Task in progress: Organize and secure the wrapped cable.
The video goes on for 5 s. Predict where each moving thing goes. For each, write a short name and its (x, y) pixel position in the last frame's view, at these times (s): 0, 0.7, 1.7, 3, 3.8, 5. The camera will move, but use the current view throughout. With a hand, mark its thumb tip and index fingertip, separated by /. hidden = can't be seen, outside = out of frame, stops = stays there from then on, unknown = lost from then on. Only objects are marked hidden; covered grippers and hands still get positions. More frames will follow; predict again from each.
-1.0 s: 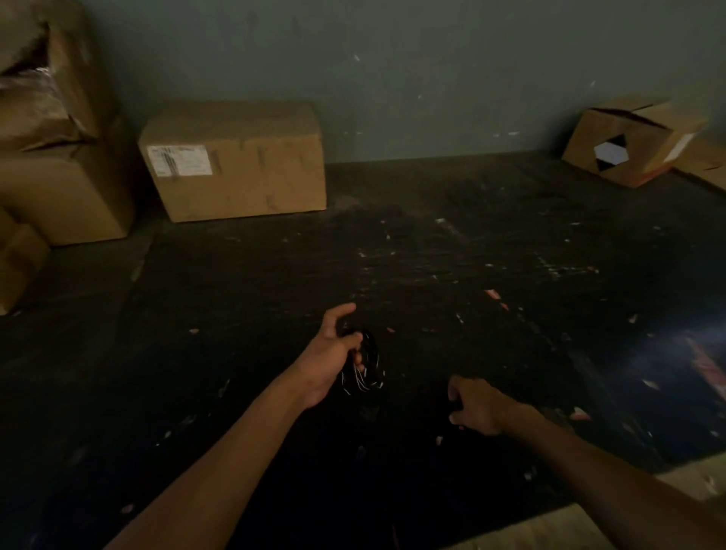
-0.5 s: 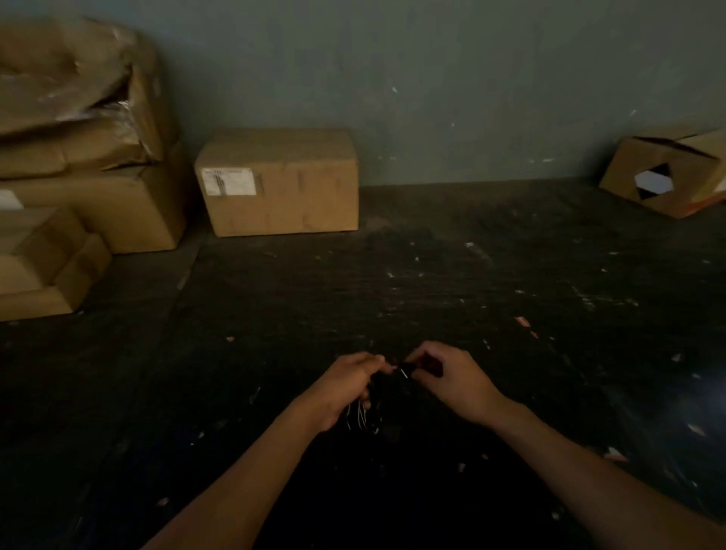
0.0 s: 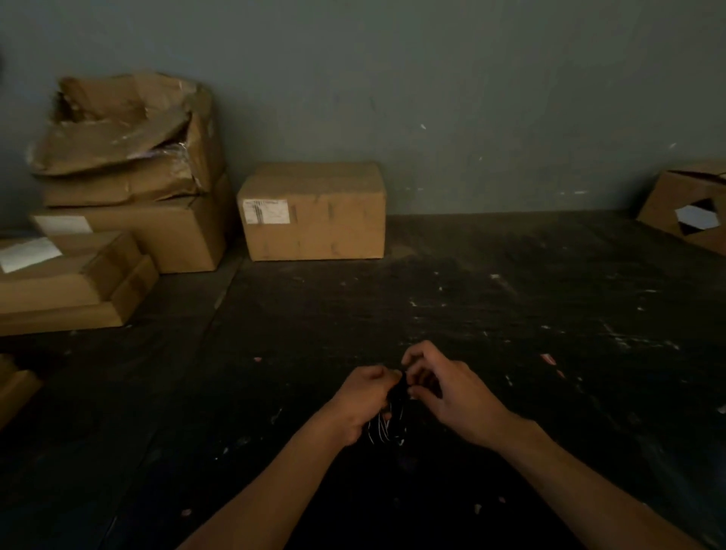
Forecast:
coiled black cable: (389, 411) (418, 330) (415, 324) (421, 361) (424, 353) (414, 379)
left hand: (398, 373)/(411, 380) (415, 316)/(425, 324) (413, 314)/(421, 319) (418, 352)/(417, 338) (414, 346)/(419, 334) (421, 369)/(409, 341)
right hand: (408, 391)/(399, 360) (437, 317)/(413, 340) (417, 331)/(405, 334) (417, 361)/(410, 358) (424, 356)/(415, 347) (421, 353)/(421, 347)

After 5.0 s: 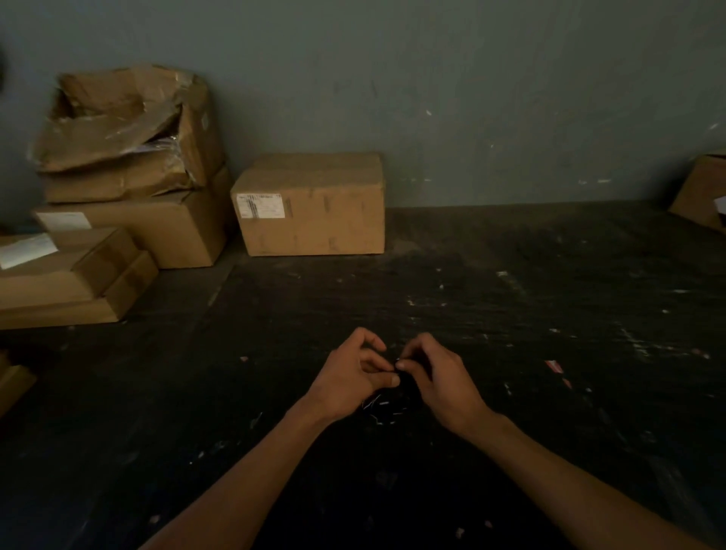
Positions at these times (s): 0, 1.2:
coiled black cable: (389, 391) (380, 406)
left hand: (397, 380)/(386, 349) (358, 406)/(355, 390)
right hand: (399, 362)/(398, 356) (416, 411)/(404, 397)

